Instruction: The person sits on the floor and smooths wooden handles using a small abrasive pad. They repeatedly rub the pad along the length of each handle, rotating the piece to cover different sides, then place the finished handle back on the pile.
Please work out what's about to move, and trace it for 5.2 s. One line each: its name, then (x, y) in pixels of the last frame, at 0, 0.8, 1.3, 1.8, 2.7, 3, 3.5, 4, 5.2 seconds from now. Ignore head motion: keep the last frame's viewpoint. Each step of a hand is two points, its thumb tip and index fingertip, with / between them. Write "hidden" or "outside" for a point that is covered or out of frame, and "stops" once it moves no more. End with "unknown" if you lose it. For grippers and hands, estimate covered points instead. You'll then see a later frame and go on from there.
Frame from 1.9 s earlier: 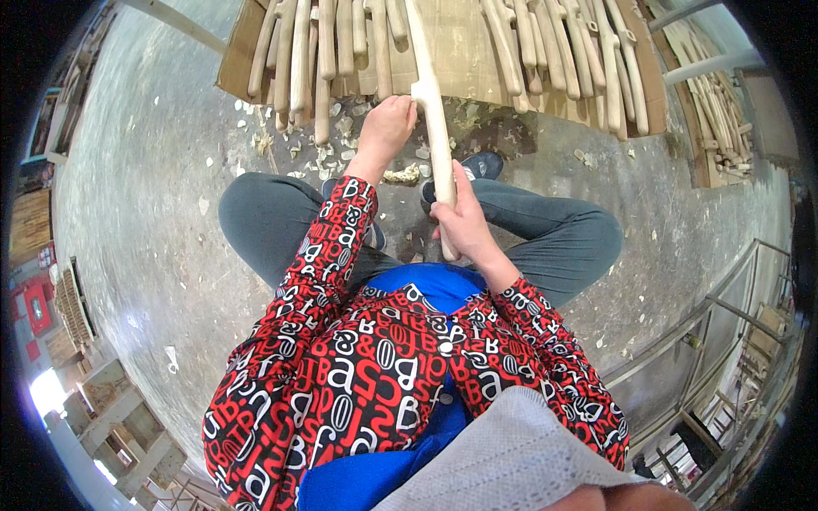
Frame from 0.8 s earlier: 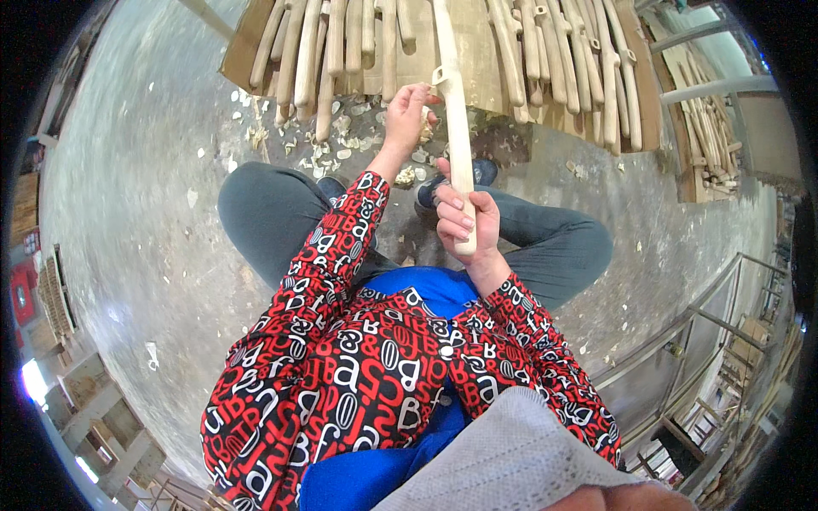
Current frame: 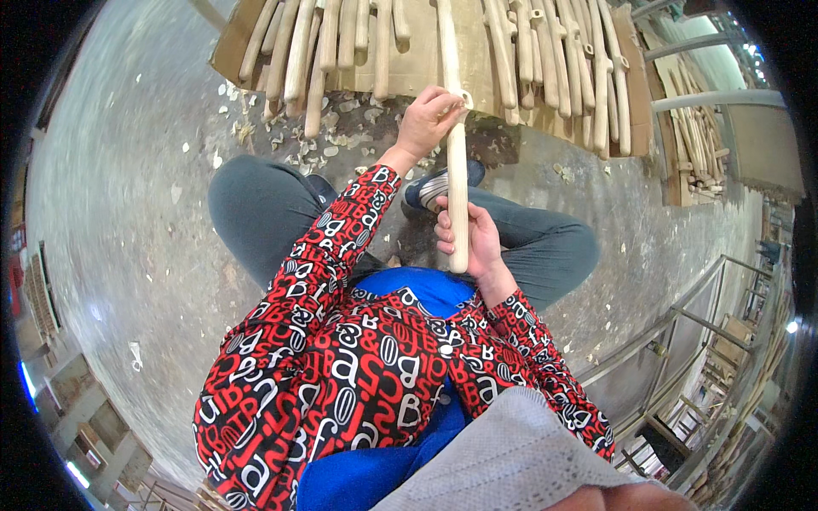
pale wooden handle: (455, 95) (459, 117) (438, 125) (441, 129) (438, 126) (441, 122) (435, 115) (439, 114) (592, 61)
small abrasive tool: (459, 103) (459, 98) (425, 108) (426, 127) (415, 113) (429, 132) (423, 131) hidden (412, 112)
left hand: (464, 110)/(462, 98) (457, 91)/(464, 93) (428, 103)/(434, 102) (429, 124)/(423, 129) (416, 114)/(412, 114) (431, 134)/(427, 125) (422, 132)/(414, 131) (399, 81)/(405, 74) (415, 104)/(419, 98)
right hand: (467, 202)/(439, 199) (474, 222)/(448, 220) (453, 221)/(453, 218) (451, 221)/(452, 217) (447, 220)/(449, 217) (450, 219)/(452, 210) (441, 220)/(455, 195) (444, 219)/(455, 190) (556, 74)/(561, 66)

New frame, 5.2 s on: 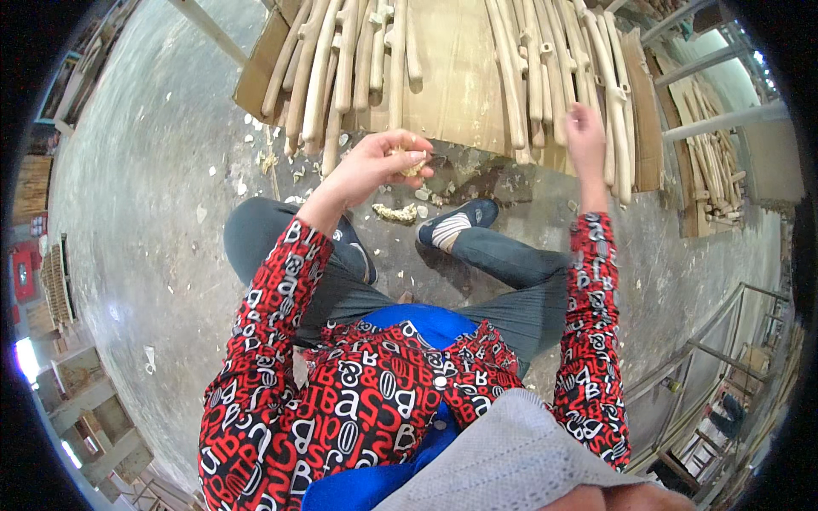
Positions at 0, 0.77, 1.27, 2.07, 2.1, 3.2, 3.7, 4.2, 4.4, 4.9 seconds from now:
tan wooden handle: (399, 45) (423, 72) (462, 136) (430, 190) (429, 192) (448, 154) (460, 157) (480, 145) (463, 149) (488, 153)
small abrasive tool: (424, 158) (362, 138) (426, 141) (437, 177) (436, 178) (450, 175) (445, 174) (450, 145) (441, 148) (443, 175)
left hand: (427, 151)/(432, 144) (361, 111)/(372, 104) (427, 138)/(426, 147) (427, 184)/(440, 171) (426, 185)/(438, 173) (450, 183)/(438, 174) (445, 186)/(430, 185) (455, 157)/(447, 147) (456, 165)/(439, 154) (463, 205)/(447, 204)
right hand: (573, 117)/(579, 108) (447, 149)/(419, 150) (459, 197)/(459, 184) (457, 263)/(447, 234) (456, 264)/(446, 235) (469, 241)/(484, 212) (460, 228)/(471, 204) (475, 221)/(491, 199) (474, 221)/(490, 198) (479, 214)/(498, 195)

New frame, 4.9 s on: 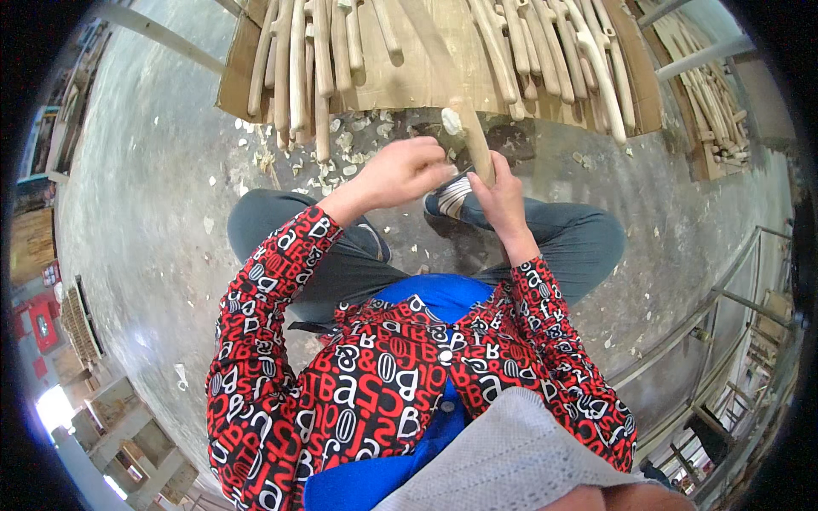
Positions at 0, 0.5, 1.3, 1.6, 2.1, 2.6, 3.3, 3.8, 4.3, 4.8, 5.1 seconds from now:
tan wooden handle: (460, 109) (437, 102) (429, 119) (422, 119) (433, 117) (434, 118) (435, 119) (434, 119) (452, 113) (458, 121) (460, 123)
small abrasive tool: (424, 142) (431, 166) (420, 134) (413, 132) hidden hidden (417, 138) (421, 132) (415, 133) (448, 118) (451, 124)
left hand: (447, 165)/(431, 168) (438, 149)/(438, 154) (422, 134)/(425, 141) (415, 130)/(417, 136) (426, 132)/(421, 136) (427, 138)/(420, 141) (416, 125)/(421, 134) (421, 129)/(422, 136) (413, 118)/(420, 118) (452, 125)/(450, 112) (459, 133)/(452, 117)
right hand: (470, 175)/(486, 153) (457, 171)/(471, 146) (437, 177)/(441, 160) (425, 181)/(430, 158) (427, 182)/(434, 160) (429, 184)/(439, 160) (429, 182)/(435, 159) (428, 184)/(442, 153) (469, 168)/(436, 165) (473, 170)/(450, 182) (470, 174)/(451, 190)

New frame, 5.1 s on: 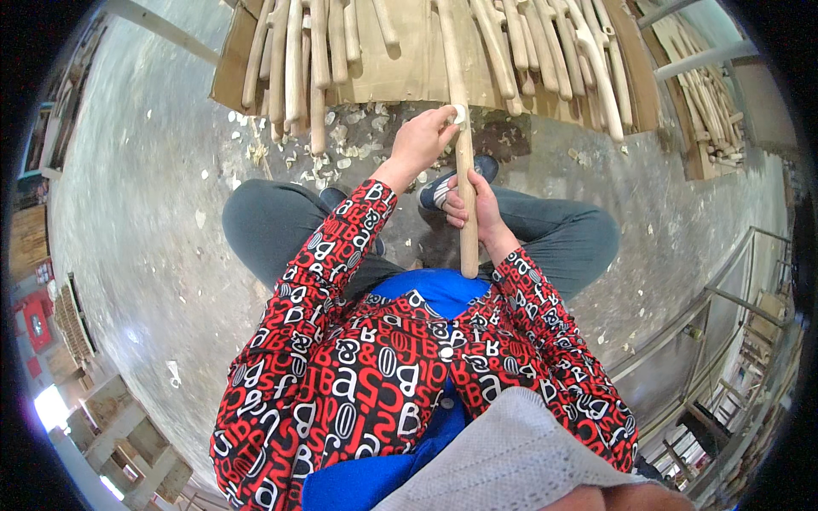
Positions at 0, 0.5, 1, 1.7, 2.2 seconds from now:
left hand: (461, 127)/(454, 111) (457, 124)/(451, 119) (459, 127)/(453, 126) (453, 118)/(454, 106) (443, 125)/(438, 124)

